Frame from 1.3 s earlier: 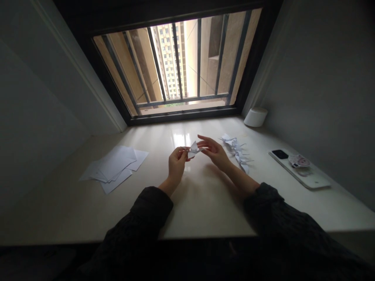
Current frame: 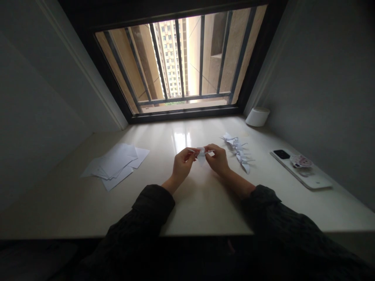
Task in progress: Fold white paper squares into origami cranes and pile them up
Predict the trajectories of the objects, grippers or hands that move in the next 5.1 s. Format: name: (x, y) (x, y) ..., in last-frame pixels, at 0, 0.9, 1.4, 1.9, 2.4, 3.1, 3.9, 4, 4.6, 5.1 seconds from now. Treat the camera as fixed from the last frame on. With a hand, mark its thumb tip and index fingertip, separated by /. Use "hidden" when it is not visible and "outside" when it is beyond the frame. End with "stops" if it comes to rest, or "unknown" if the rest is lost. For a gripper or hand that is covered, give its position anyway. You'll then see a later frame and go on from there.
white origami crane: (201, 152) (188, 147) (194, 148) (193, 151) (192, 152) (193, 152) (189, 151) (190, 151) (193, 154) (226, 140)
left hand: (198, 153)/(199, 152) (184, 146)/(186, 144) (193, 152)/(192, 144) (192, 153)/(192, 147) (190, 153)/(191, 146) (189, 154)/(191, 147) (188, 152)/(188, 146) (189, 152)/(189, 146) (191, 153)/(192, 148) (196, 156)/(194, 146)
right hand: (206, 153)/(202, 154) (198, 148)/(193, 157) (196, 149)/(193, 156) (193, 153)/(192, 159) (191, 160)/(190, 158) (191, 159)/(192, 157) (195, 161)/(193, 158) (199, 150)/(197, 146) (200, 150)/(201, 150) (234, 137)/(235, 137)

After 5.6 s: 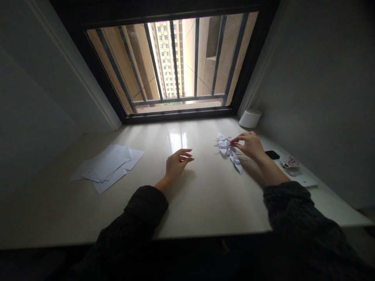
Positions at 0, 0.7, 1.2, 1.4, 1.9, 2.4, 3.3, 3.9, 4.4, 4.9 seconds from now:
white paper square: (112, 161) (112, 161) (112, 161) (112, 161) (109, 161) (109, 159) (109, 158) (190, 146) (187, 149) (184, 150)
left hand: (194, 158)/(192, 151) (192, 155)/(191, 151) (174, 150)/(173, 151) (141, 151)/(140, 148) (125, 165)/(115, 166) (125, 163)/(119, 158) (121, 149)/(115, 142) (192, 165)/(199, 155) (184, 153)/(184, 156) (176, 151)/(175, 157)
right hand: (230, 143)/(231, 143) (225, 135)/(224, 134) (187, 161)/(185, 159) (186, 163)/(184, 162) (185, 164)/(183, 164) (185, 165)/(182, 164) (184, 165)/(181, 164) (198, 146)/(197, 144) (196, 148)/(198, 145) (199, 153)/(194, 143)

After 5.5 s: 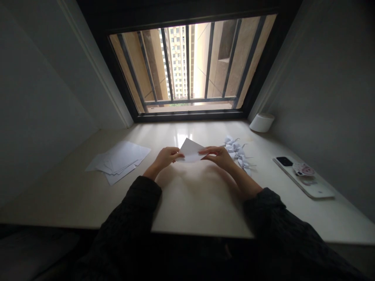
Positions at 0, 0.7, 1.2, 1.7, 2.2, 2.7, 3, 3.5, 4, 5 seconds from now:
white paper square: (192, 151) (193, 143) (195, 145) (196, 149) (196, 149) (195, 150) (194, 148) (195, 147) (192, 149) (196, 142)
left hand: (184, 154)/(180, 158) (189, 148)/(189, 144) (192, 152)/(192, 146) (195, 157)/(194, 155) (197, 158)/(197, 157) (195, 159)/(195, 157) (193, 157)/(193, 154) (193, 157)/(191, 150) (187, 149)/(187, 154) (188, 148)/(184, 142)
right hand: (201, 158)/(200, 152) (203, 149)/(203, 150) (204, 147)/(207, 143) (204, 147)/(208, 141) (200, 152)/(202, 155) (207, 145)/(206, 146) (203, 149)/(204, 144) (206, 145)/(207, 148) (201, 156)/(201, 146) (209, 144)/(209, 143)

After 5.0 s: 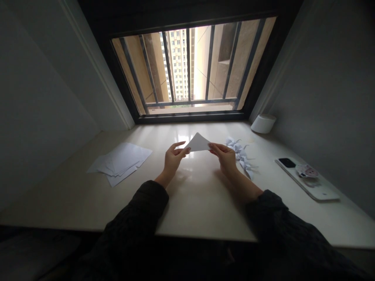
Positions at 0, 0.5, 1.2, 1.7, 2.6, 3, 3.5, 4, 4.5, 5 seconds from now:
white paper square: (198, 143) (195, 149) (195, 148) (198, 153) (199, 152) (199, 153) (194, 154) (195, 146) (193, 148) (191, 148)
left hand: (189, 149)/(186, 144) (192, 150)/(190, 146) (190, 151)/(187, 143) (194, 156)/(193, 153) (196, 156)/(194, 156) (196, 156)/(194, 156) (188, 151)/(188, 153) (195, 152)/(196, 155) (180, 143)/(180, 145) (174, 143)/(177, 145)
right hand: (211, 145)/(211, 144) (206, 149)/(206, 146) (206, 148)/(206, 144) (209, 147)/(212, 137) (207, 148)/(206, 151) (218, 142)/(217, 145) (200, 157)/(201, 159) (198, 155)/(197, 159) (196, 157)/(196, 161) (195, 158)/(195, 162)

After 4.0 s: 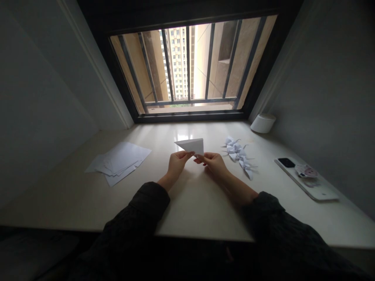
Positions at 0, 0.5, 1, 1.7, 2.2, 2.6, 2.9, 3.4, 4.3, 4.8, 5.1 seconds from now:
white paper square: (194, 146) (192, 147) (190, 148) (191, 150) (194, 154) (190, 150) (201, 152) (196, 144) (196, 141) (195, 141) (192, 145)
left hand: (194, 152)/(195, 155) (179, 143)/(179, 144) (173, 143)/(176, 145) (189, 151)/(188, 142) (186, 148)/(185, 148) (181, 145)/(180, 145) (191, 154)/(189, 151) (180, 146)/(179, 145) (182, 146)/(181, 146) (182, 146)/(179, 147) (184, 148)/(181, 143)
right hand: (197, 155)/(196, 159) (195, 157)/(195, 161) (194, 158)/(194, 162) (195, 158)/(194, 153) (207, 150)/(197, 146) (204, 152)/(201, 149) (211, 149)/(206, 145) (209, 147)/(209, 145) (210, 145)/(210, 149) (209, 145)/(214, 150) (206, 148)/(213, 153)

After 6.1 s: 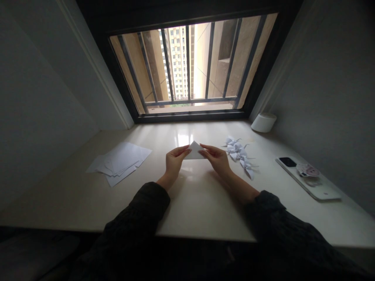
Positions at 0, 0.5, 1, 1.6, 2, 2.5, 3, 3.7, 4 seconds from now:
left hand: (191, 150)/(188, 145) (191, 151)/(189, 145) (190, 150)/(187, 145) (191, 151)/(188, 145) (190, 150)/(188, 145) (191, 153)/(188, 146) (192, 153)/(191, 153) stops
right hand: (201, 152)/(200, 145) (200, 153)/(201, 145) (199, 154)/(200, 145) (199, 154)/(200, 146) (200, 153)/(201, 145) (201, 152)/(201, 147) (201, 152)/(205, 141) (198, 153)/(198, 156) (198, 153)/(200, 158)

